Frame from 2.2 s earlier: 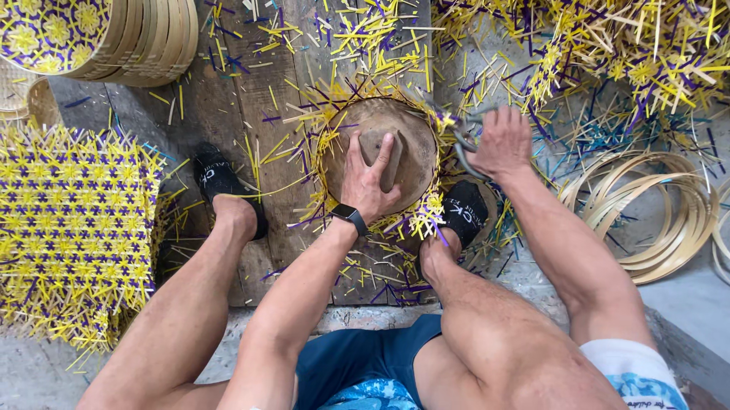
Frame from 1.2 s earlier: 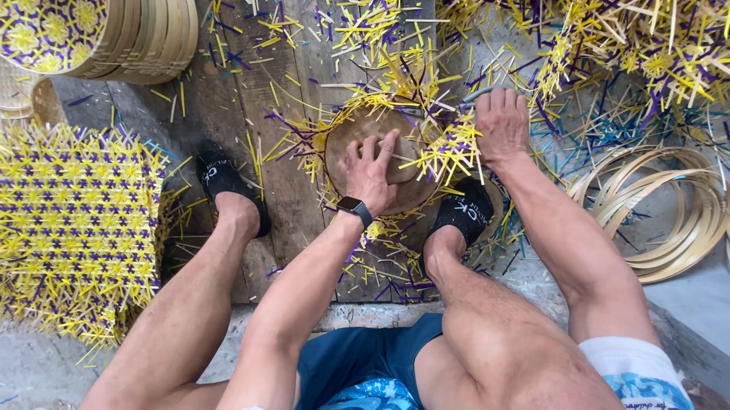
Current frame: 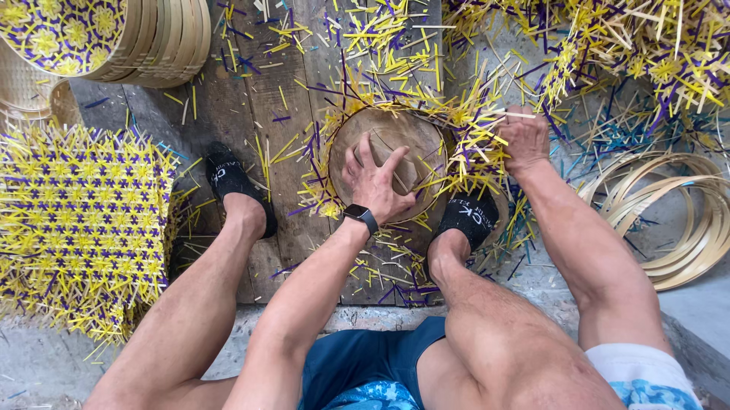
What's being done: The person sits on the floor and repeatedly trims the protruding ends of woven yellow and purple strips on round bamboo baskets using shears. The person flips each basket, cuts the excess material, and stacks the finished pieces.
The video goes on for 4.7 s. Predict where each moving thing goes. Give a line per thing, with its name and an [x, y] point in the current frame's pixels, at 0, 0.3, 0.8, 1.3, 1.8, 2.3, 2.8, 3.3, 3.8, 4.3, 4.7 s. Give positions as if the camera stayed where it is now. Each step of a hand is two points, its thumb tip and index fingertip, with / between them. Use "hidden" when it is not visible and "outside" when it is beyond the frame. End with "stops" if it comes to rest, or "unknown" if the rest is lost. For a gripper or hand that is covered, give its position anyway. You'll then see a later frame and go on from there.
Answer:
large metal shears: hidden hidden hidden hidden hidden hidden hidden [469, 135] [474, 128] [461, 114] [465, 110]
bunch of yellow and purple weave trimmings: [473, 139] [485, 123] [502, 129] [518, 125] [492, 126] [516, 128] [517, 134] [488, 178] [486, 191] [484, 195] [484, 186]
left hand: [411, 201]/[407, 152] [408, 197]/[413, 144] [415, 178]/[398, 118] [409, 175]/[400, 115] [403, 184]/[418, 130] [396, 179]/[426, 138] [399, 179]/[424, 131] [425, 173]/[395, 131] [424, 190]/[409, 141] [408, 187]/[417, 145] [416, 177]/[408, 131]
right hand: [500, 129]/[500, 124] [487, 113]/[496, 109] [488, 112]/[490, 102] [482, 106]/[486, 90] [473, 130]/[483, 106] [486, 115]/[499, 82] [485, 129]/[501, 97] [493, 118]/[498, 107] [494, 119]/[500, 110] [475, 134]/[492, 117] [490, 119]/[494, 117]

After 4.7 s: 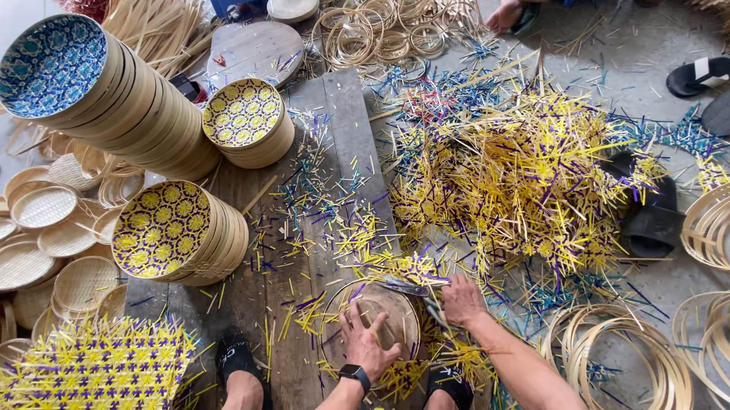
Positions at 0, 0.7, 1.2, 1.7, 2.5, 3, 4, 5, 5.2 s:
large metal shears: [424, 293] [481, 292] [490, 291] [515, 319] [512, 325] stops
round wooden mold with block handle: [371, 330] [368, 331] [368, 334] [368, 334] [380, 342] [373, 342] [375, 325] [404, 307] [399, 320]
round yellow and purple woven basket: [371, 334] [368, 333] [366, 335] [366, 335] [377, 342] [372, 344] [375, 327] [394, 294] [374, 296]
bunch of yellow and purple weave trimmings: [454, 353] [490, 276] [467, 294] [471, 319] stops
left hand: [397, 350]/[385, 312] [412, 363]/[406, 340] [419, 382]/[423, 361] [421, 300]/[420, 262] [392, 289]/[384, 284] [340, 301]/[334, 300] [345, 343]/[351, 345] [381, 317]/[370, 295] [351, 299]/[347, 285]
right hand: [447, 299]/[450, 297] [468, 296]/[487, 287] [496, 287]/[510, 293] [503, 339]/[522, 341] [410, 328]/[417, 330] [415, 339]/[425, 342] [411, 336]/[411, 347] [395, 314]/[397, 305] [411, 327]/[407, 315]

